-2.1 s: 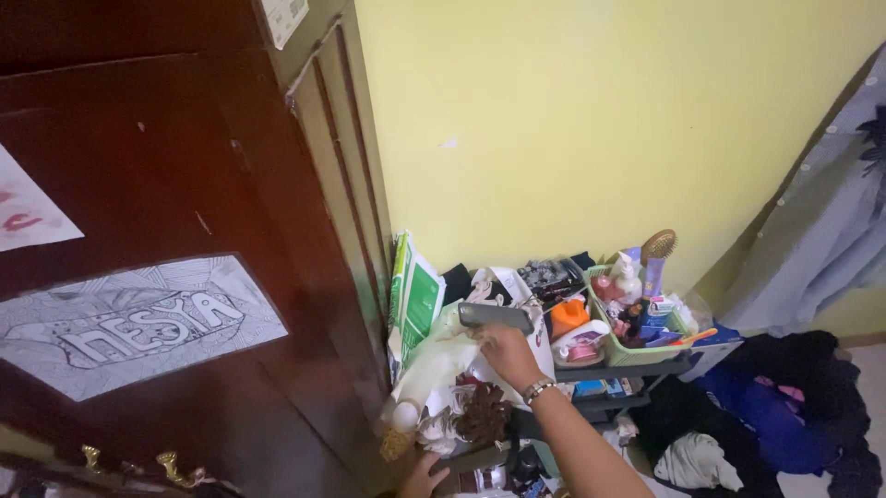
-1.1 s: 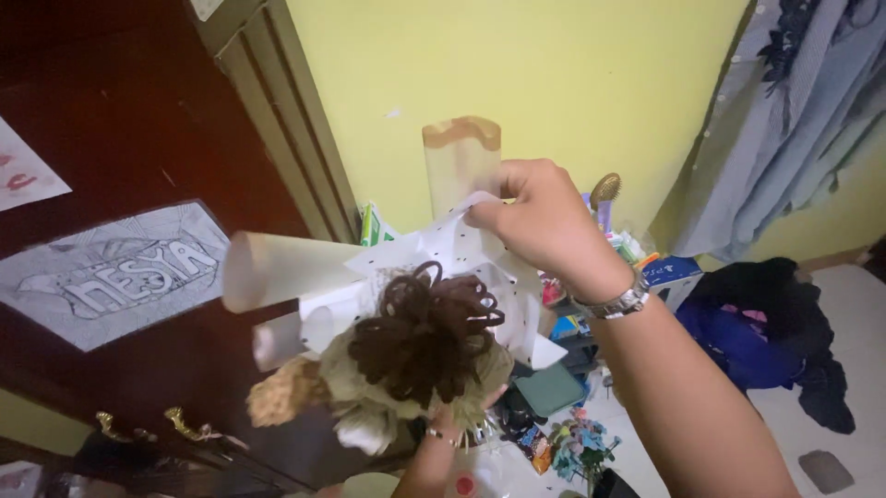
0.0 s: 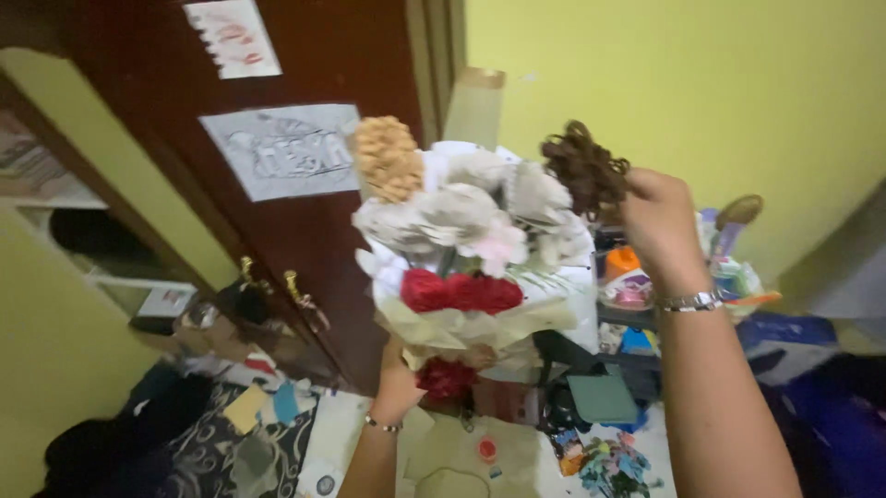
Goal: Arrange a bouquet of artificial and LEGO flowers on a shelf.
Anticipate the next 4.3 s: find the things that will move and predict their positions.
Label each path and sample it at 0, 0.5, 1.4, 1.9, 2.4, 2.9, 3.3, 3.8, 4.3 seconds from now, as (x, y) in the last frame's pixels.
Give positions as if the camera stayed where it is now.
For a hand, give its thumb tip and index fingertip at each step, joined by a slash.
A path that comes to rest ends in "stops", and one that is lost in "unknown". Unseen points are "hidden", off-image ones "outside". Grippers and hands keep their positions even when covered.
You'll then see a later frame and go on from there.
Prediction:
paper-wrapped artificial flower bouquet: (471, 263) (437, 250) (426, 260) (434, 260) (422, 261) (407, 262) (387, 262) (347, 257) (354, 270)
left hand: (445, 360)/(425, 333) (438, 346)/(397, 317) (423, 349)/(382, 330) (428, 349)/(385, 331) (411, 354)/(367, 333) (387, 357)/(345, 337) (370, 351)/(335, 336) (353, 354)/(309, 344) (347, 365)/(307, 353)
right hand: (614, 190)/(609, 201) (448, 286)/(454, 270) (427, 304)/(428, 295) (423, 308)/(419, 293) (421, 311)/(418, 299) (422, 299)/(422, 286) (403, 301)/(394, 283) (350, 319)/(338, 299) (349, 338)/(339, 320)

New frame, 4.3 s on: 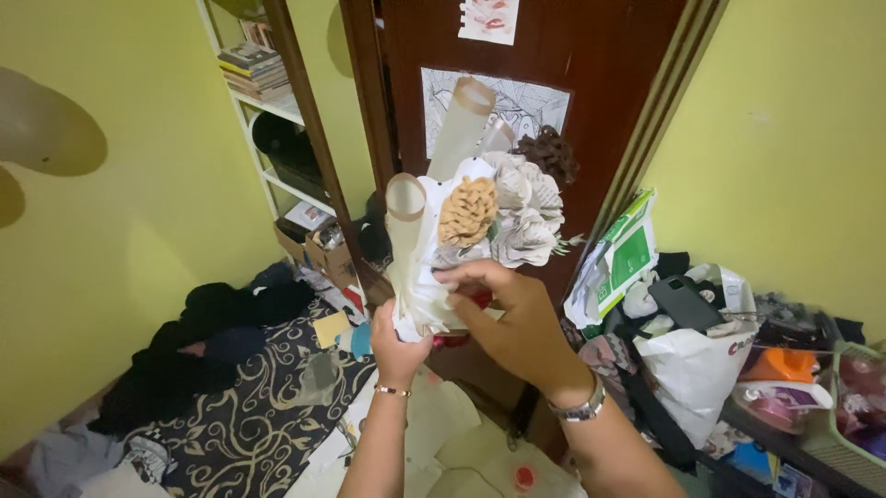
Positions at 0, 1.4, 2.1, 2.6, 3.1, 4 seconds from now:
paper-wrapped artificial flower bouquet: (471, 242) (418, 253) (442, 266) (369, 258) (350, 282) (325, 274)
left hand: (425, 325)/(398, 299) (427, 336)/(410, 309) (424, 336)/(411, 305) (386, 361)/(372, 342) (375, 396)/(352, 375) (356, 380)/(342, 363)
right hand: (450, 302)/(448, 282) (444, 359)/(444, 296) (400, 413)/(399, 342) (477, 375)/(489, 330) (474, 389)/(481, 346) (420, 407)/(429, 374)

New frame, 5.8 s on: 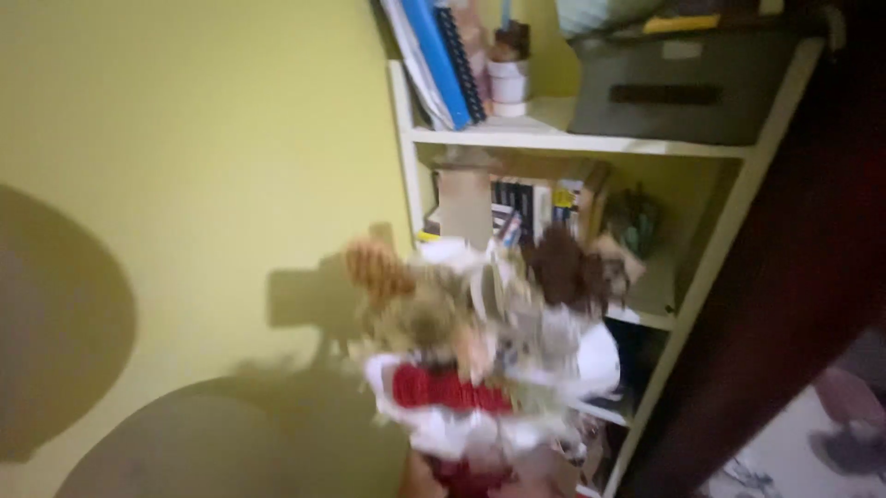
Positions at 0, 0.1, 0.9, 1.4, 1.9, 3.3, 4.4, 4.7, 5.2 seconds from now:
paper-wrapped artificial flower bouquet: (482, 353) (493, 298) (525, 106) outside outside outside outside outside outside
pale blue vase with LEGO flowers: (609, 14) (609, 14) (609, 14) (609, 14) (609, 14) outside outside outside outside
left hand: (469, 479)/(457, 457) (473, 422)/(461, 401) (528, 244)/(510, 218) (470, 72)/(441, 39) (483, 26)/outside (438, 81)/(416, 53) (424, 96)/(406, 70) stops

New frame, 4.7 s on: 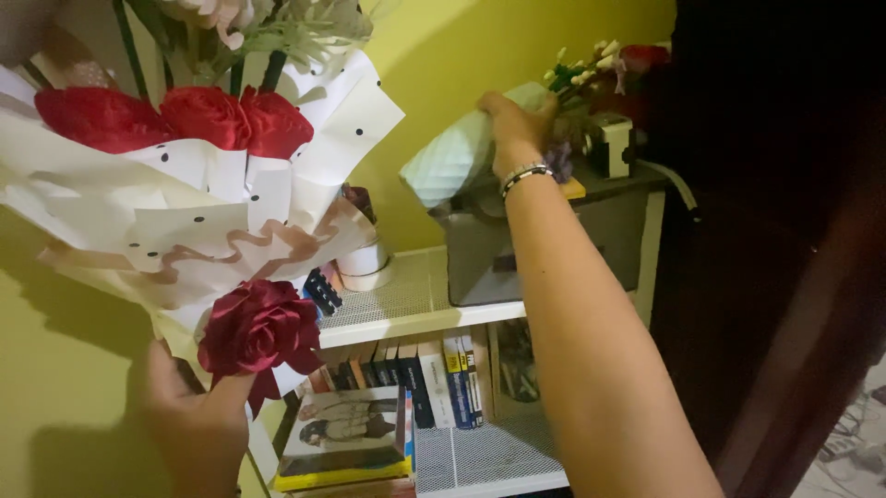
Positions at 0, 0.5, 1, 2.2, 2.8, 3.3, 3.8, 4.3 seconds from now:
paper-wrapped artificial flower bouquet: (194, 173) (203, 165) (184, 169) (87, 199) (59, 212) (70, 218) (110, 205) (155, 181)
pale blue vase with LEGO flowers: (471, 145) (453, 150) (410, 151) (328, 243) (328, 229) (325, 230) (327, 229) (350, 257)
left hand: (252, 354)/(206, 315) (259, 353)/(212, 313) (264, 346)/(207, 308) (210, 380)/(144, 368) (192, 405)/(129, 391) (200, 410)/(142, 395) (231, 390)/(156, 366) (261, 353)/(199, 320)
right hand: (481, 100)/(550, 87) (460, 99)/(488, 91) (401, 99)/(448, 53) (294, 237)/(313, 163) (311, 256)/(343, 178) (316, 258)/(351, 203) (320, 275)/(358, 215) (341, 265)/(387, 213)

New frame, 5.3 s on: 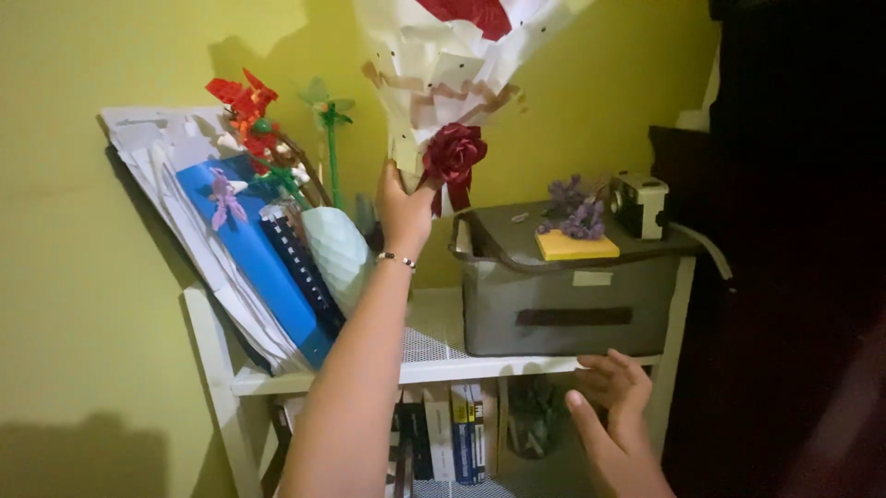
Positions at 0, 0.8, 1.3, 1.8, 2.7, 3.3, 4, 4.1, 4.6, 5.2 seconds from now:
paper-wrapped artificial flower bouquet: (450, 76) (421, 103) (421, 107) (419, 122) (437, 125) (437, 127) (429, 127) stops
gray fabric storage box: (572, 290) (572, 290) (571, 290) (573, 286) (569, 289) (555, 287) (528, 298) stops
left hand: (443, 169)/(412, 152) (433, 200)/(408, 185) (429, 201)/(404, 186) (429, 199)/(409, 183) (445, 198)/(417, 187) (442, 201)/(414, 191) (431, 205)/(407, 189) stops
right hand: (574, 394)/(610, 350) (519, 350)/(556, 306) (470, 327)/(494, 279) (473, 328)/(493, 278) (617, 308)/(675, 283) (633, 269)/(648, 245) (559, 333)/(622, 256) (552, 340)/(622, 258) (550, 323)/(607, 285) (548, 323)/(584, 296)

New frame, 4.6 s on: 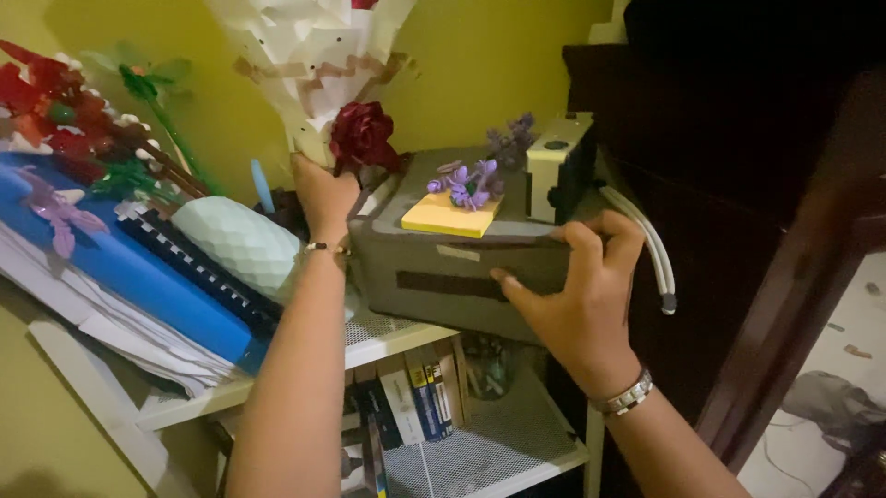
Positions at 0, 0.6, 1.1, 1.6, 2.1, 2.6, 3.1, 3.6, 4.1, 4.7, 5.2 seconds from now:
paper-wrapped artificial flower bouquet: (318, 66) (310, 63) (308, 60) (309, 70) (304, 58) (302, 58) (301, 67) (299, 71) (299, 67) (313, 76) (343, 93)
gray fabric storage box: (478, 260) (475, 260) (484, 259) (487, 261) (479, 259) (475, 267) (466, 270) (477, 266) (488, 276) (536, 268) (515, 250)
left hand: (343, 163)/(312, 149) (338, 165)/(306, 147) (339, 164)/(308, 149) (346, 163)/(312, 151) (340, 166)/(310, 150) (339, 167)/(308, 150) (337, 165)/(302, 152) (340, 161)/(304, 149) (342, 163)/(307, 152) (343, 172)/(316, 154) (366, 175)/(336, 153)
right hand: (502, 281)/(559, 228) (500, 282)/(537, 246) (524, 308)/(593, 284) (570, 327)/(575, 264) (515, 328)/(584, 244) (537, 332)/(587, 230) (592, 258)/(588, 241) (582, 201)/(583, 164) (630, 211)/(614, 205) (629, 219)/(618, 225) (585, 202)/(576, 202)

